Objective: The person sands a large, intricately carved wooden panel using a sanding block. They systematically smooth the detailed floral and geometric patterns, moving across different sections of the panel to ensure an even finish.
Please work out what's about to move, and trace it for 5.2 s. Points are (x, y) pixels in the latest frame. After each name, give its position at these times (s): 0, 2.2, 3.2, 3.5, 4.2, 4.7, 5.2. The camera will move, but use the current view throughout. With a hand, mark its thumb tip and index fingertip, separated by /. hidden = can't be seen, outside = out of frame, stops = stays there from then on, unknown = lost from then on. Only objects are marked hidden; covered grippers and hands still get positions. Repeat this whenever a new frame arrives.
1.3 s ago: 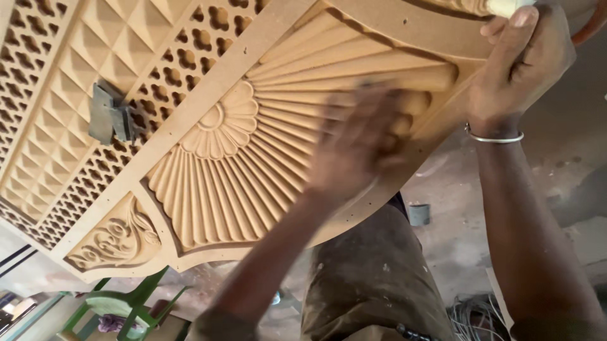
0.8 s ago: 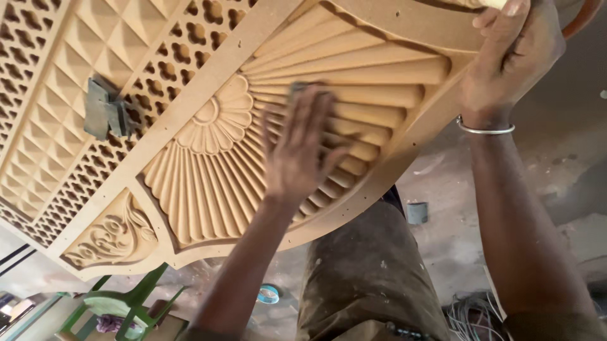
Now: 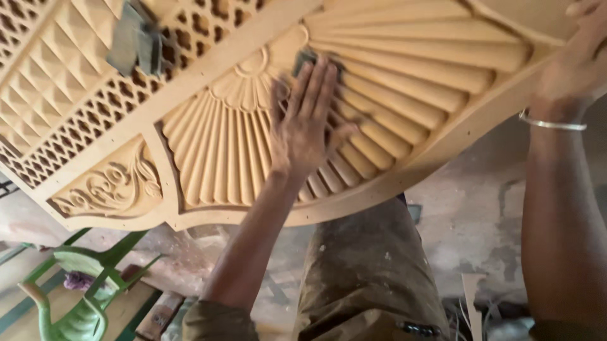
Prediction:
small folded gray sandpaper pad: (311, 63) (313, 176) (283, 172) (273, 179) (248, 152) (195, 185) (176, 204)
left hand: (390, 133)/(356, 73) (313, 234)/(328, 183) (289, 228)/(296, 169) (280, 233)/(291, 178) (278, 200)/(254, 150) (254, 185)/(206, 169) (223, 169)/(177, 184)
right hand: (599, 4)/(574, 5) (527, 56)/(516, 52) (508, 74)/(501, 73) (503, 88)/(497, 87) (502, 99)/(498, 100) (512, 78)/(511, 80) unknown

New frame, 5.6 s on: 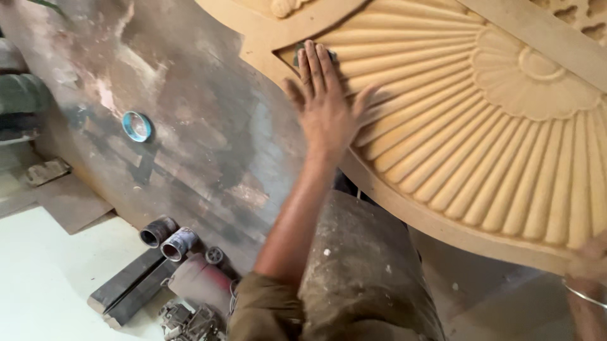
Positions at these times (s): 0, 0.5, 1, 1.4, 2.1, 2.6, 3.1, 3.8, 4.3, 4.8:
small folded gray sandpaper pad: (312, 54) (381, 23) outside (471, 29) (471, 5) outside (419, 1) outside outside outside
cream-colored stick tool: hidden hidden hidden (601, 161) (484, 4) outside outside outside outside outside
left hand: (391, 85)/(336, 44) (427, 88)/(389, 29) (461, 89)/(432, 9) (493, 104)/(477, 31) (410, 58)/(400, 4) (387, 52)/(367, 12) (383, 47)/(362, 8) (386, 45)/(365, 4) (382, 45)/(362, 8) (382, 47)/(363, 10)
right hand: (596, 247)/(585, 248) (599, 235)/(588, 239) (594, 228)/(581, 227) (556, 165)/(590, 155) (464, 18)/(474, 4) (407, 3)/outside outside (420, 5)/outside outside outside

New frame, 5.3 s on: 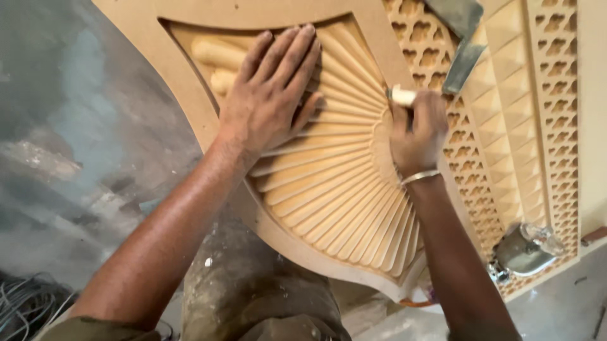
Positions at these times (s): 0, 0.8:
small folded gray sandpaper pad: (391, 96) (365, 99)
cream-colored stick tool: (404, 97) (381, 94)
left hand: (323, 92)/(316, 37) (292, 141)/(269, 83)
right hand: (385, 77)/(397, 69) (359, 95)/(368, 90)

